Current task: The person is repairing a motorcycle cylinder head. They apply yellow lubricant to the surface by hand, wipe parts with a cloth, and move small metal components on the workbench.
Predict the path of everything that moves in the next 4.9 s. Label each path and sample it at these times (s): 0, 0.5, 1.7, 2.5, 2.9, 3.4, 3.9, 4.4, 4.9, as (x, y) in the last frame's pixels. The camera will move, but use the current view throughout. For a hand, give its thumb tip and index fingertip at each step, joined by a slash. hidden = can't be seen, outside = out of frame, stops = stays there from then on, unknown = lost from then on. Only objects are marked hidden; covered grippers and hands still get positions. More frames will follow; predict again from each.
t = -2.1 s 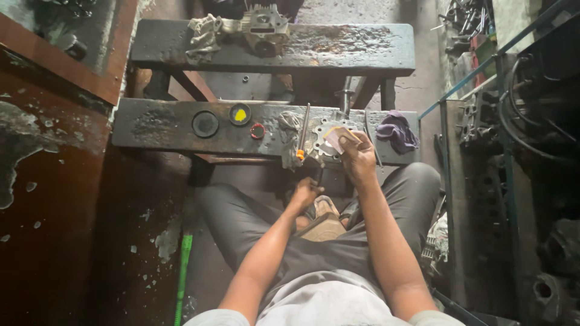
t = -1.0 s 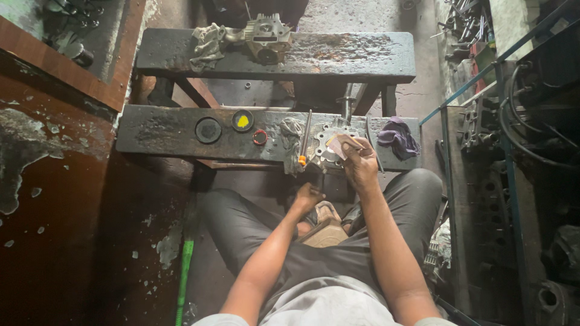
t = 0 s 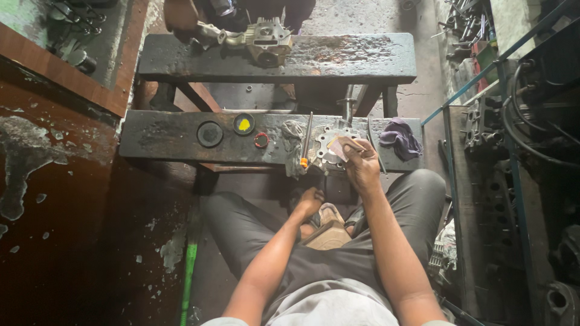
folded banknotes: (343, 147) (343, 148) (343, 147) (343, 130) (357, 134) (351, 143) (392, 157) hidden hidden
left hand: (316, 196)/(322, 194) (316, 198)/(321, 195) (324, 196)/(318, 192) (326, 195)/(321, 191) (324, 198)/(318, 194) (323, 200)/(316, 195) (325, 201)/(321, 195) (324, 194)/(320, 193) (348, 233)/(333, 230)
right hand: (348, 149)/(351, 142) (348, 149)/(352, 142) (345, 153)/(348, 146) (353, 142)/(348, 134) (357, 145)/(365, 131) (353, 151)/(355, 143) (391, 165)/(399, 162) (412, 297)/(419, 284) outside

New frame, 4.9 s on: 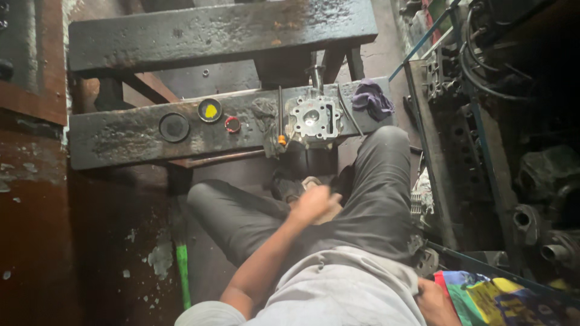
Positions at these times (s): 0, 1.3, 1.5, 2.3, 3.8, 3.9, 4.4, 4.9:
left hand: (340, 197)/(326, 197) (403, 239)/(397, 229) (330, 198)/(328, 190) (307, 169)/(299, 166) (299, 170)/(296, 166) (295, 172)/(295, 163) (280, 167)/(282, 162) (287, 169)/(286, 160)
right hand: (406, 291)/(402, 280) (371, 277)/(370, 261) (373, 278)/(372, 269) (387, 281)/(385, 273) (311, 166)/(309, 169) (312, 165)/(313, 171) (300, 165)/(303, 158) (305, 165)/(305, 158)

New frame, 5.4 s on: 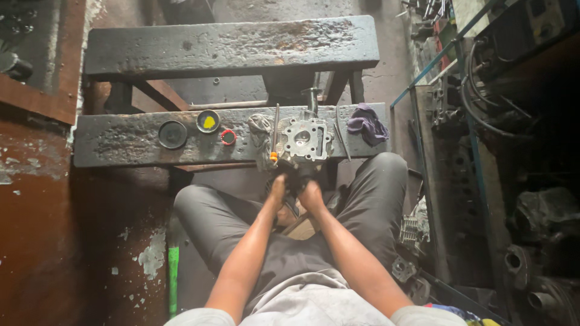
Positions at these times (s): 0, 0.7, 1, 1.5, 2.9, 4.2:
left hand: (285, 174)/(291, 172) (293, 172)/(300, 173) (292, 181)/(300, 181) (287, 180)/(298, 179) (292, 176)/(298, 177) (219, 144)/(208, 133)
right hand: (297, 186)/(303, 182) (290, 173)/(295, 172) (294, 173)/(299, 172) (294, 170)/(299, 168) (296, 172)/(300, 169) (304, 176)/(302, 170)

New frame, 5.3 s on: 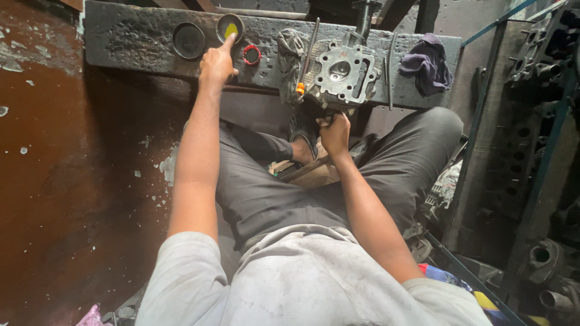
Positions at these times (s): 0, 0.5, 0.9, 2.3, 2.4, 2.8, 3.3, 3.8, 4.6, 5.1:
left hand: (233, 74)/(233, 34) (236, 70)/(228, 29) (311, 109)/(325, 75) (318, 107)/(334, 74) (311, 102)/(323, 68) (292, 83)/(284, 71) (284, 96)/(274, 98) (315, 127)/(321, 129) (316, 122)/(325, 122) (313, 129)/(323, 128)
right hand: (321, 120)/(327, 121) (326, 123)/(326, 121) (322, 121)/(327, 116) (327, 121)/(327, 116) (329, 123)/(327, 117) (323, 121)/(326, 120) (333, 129)/(335, 126) (319, 118)/(321, 117) (317, 117)/(319, 117) (323, 116)/(324, 118)

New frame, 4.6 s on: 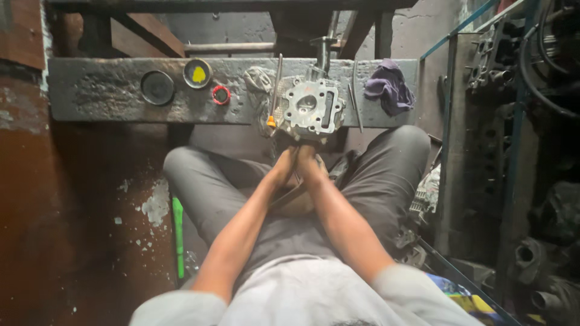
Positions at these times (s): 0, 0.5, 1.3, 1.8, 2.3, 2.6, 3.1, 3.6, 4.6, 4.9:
left hand: (294, 149)/(303, 147) (291, 156)/(302, 153) (299, 149)/(305, 150) (296, 151)/(304, 151) (299, 159)/(308, 158) (313, 157)/(304, 138) (350, 159)/(342, 128) (320, 145)/(305, 111) (326, 145)/(306, 101) (255, 122)/(247, 93)
right hand: (294, 145)/(296, 144) (300, 143)/(301, 143) (300, 143)/(301, 145) (304, 136)/(305, 138) (308, 134)/(309, 138) (298, 145)/(299, 147) (305, 156)/(307, 158) (302, 149)/(304, 150) (299, 149)/(302, 146) (305, 149)/(305, 145)

